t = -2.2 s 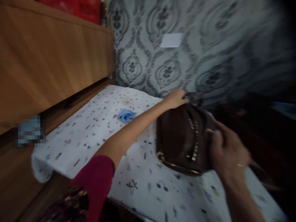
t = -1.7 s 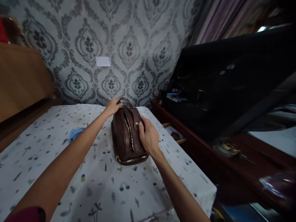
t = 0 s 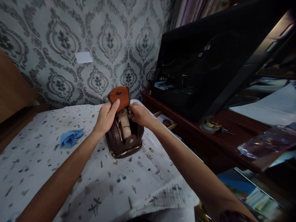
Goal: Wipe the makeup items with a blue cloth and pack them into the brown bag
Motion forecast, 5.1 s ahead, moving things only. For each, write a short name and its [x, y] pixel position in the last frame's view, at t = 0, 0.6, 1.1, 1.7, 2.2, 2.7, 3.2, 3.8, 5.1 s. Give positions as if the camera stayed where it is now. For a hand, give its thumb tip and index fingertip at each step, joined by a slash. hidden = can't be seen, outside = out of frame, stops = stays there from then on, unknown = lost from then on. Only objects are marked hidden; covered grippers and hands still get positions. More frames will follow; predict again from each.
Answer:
left hand: [121, 98]/[117, 112] [114, 92]/[112, 105] [120, 98]/[117, 109] [130, 140]/[135, 122] [138, 146]/[134, 119] [119, 127]/[114, 112] [112, 109]/[110, 104] [123, 99]/[119, 101] [109, 101]/[108, 104]
right hand: [132, 113]/[128, 112] [127, 113]/[122, 112] [129, 118]/[125, 116] [138, 112]/[129, 111] [132, 120]/[128, 114] [127, 126]/[124, 116] [116, 132]/[120, 117] [111, 136]/[120, 118] [112, 135]/[120, 118]

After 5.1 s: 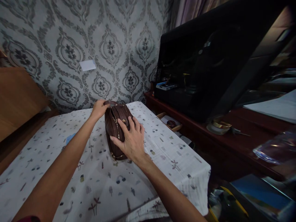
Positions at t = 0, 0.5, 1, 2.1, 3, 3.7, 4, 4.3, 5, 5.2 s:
left hand: [110, 104]/[109, 107] [121, 105]/[121, 104] [122, 98]/[119, 102] [114, 105]/[110, 109] [113, 115]/[114, 109] [117, 126]/[111, 111] [118, 128]/[112, 113] [119, 128]/[112, 112] [120, 125]/[118, 114] [123, 124]/[119, 115]
right hand: [111, 136]/[119, 120] [111, 136]/[118, 120] [110, 138]/[126, 117] [112, 137]/[119, 120] [119, 135]/[121, 121] [120, 136]/[121, 121] [119, 136]/[121, 121] [120, 136]/[121, 121] [128, 133]/[135, 119] [129, 131]/[136, 119]

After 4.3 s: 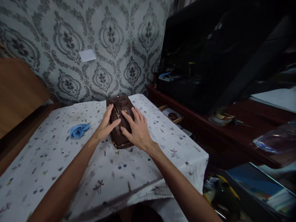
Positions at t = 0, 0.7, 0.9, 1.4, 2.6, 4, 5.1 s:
left hand: [120, 118]/[113, 103] [121, 115]/[120, 106] [124, 115]/[120, 106] [120, 116]/[119, 108] [120, 115]/[123, 105] [116, 114]/[119, 109] [114, 118]/[118, 115]
right hand: [121, 127]/[122, 112] [129, 123]/[136, 110] [130, 121]/[138, 110] [132, 122]/[138, 109] [125, 129]/[123, 117] [124, 125]/[125, 112] [124, 128]/[124, 115]

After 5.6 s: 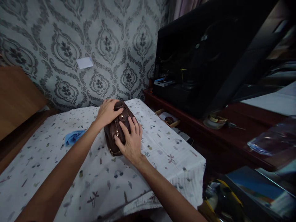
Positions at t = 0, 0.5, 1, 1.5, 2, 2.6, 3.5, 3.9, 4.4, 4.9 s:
left hand: [121, 109]/[120, 102] [121, 95]/[121, 99] [120, 98]/[120, 105] [106, 104]/[106, 107] [110, 108]/[107, 110] [114, 119]/[112, 105] [123, 117]/[122, 105] [124, 101]/[123, 104] [126, 99]/[122, 108] [107, 109]/[110, 109]
right hand: [117, 135]/[119, 122] [118, 137]/[118, 125] [118, 138]/[119, 125] [120, 136]/[124, 122] [120, 136]/[122, 123] [130, 129]/[137, 119] [130, 129]/[137, 118] [126, 131]/[129, 120] [126, 131]/[128, 120] [120, 137]/[122, 125]

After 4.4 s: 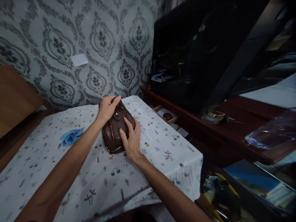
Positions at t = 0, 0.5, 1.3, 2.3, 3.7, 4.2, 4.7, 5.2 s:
left hand: [120, 96]/[117, 106] [103, 107]/[105, 106] [104, 108]/[104, 112] [107, 114]/[107, 110] [104, 114]/[105, 117] [104, 110]/[104, 113] [106, 125]/[109, 123] [107, 126]/[109, 115]
right hand: [122, 129]/[124, 118] [115, 135]/[117, 123] [118, 134]/[117, 124] [117, 134]/[118, 122] [114, 135]/[117, 122] [113, 133]/[115, 120] [118, 138]/[112, 123] [115, 134]/[116, 121]

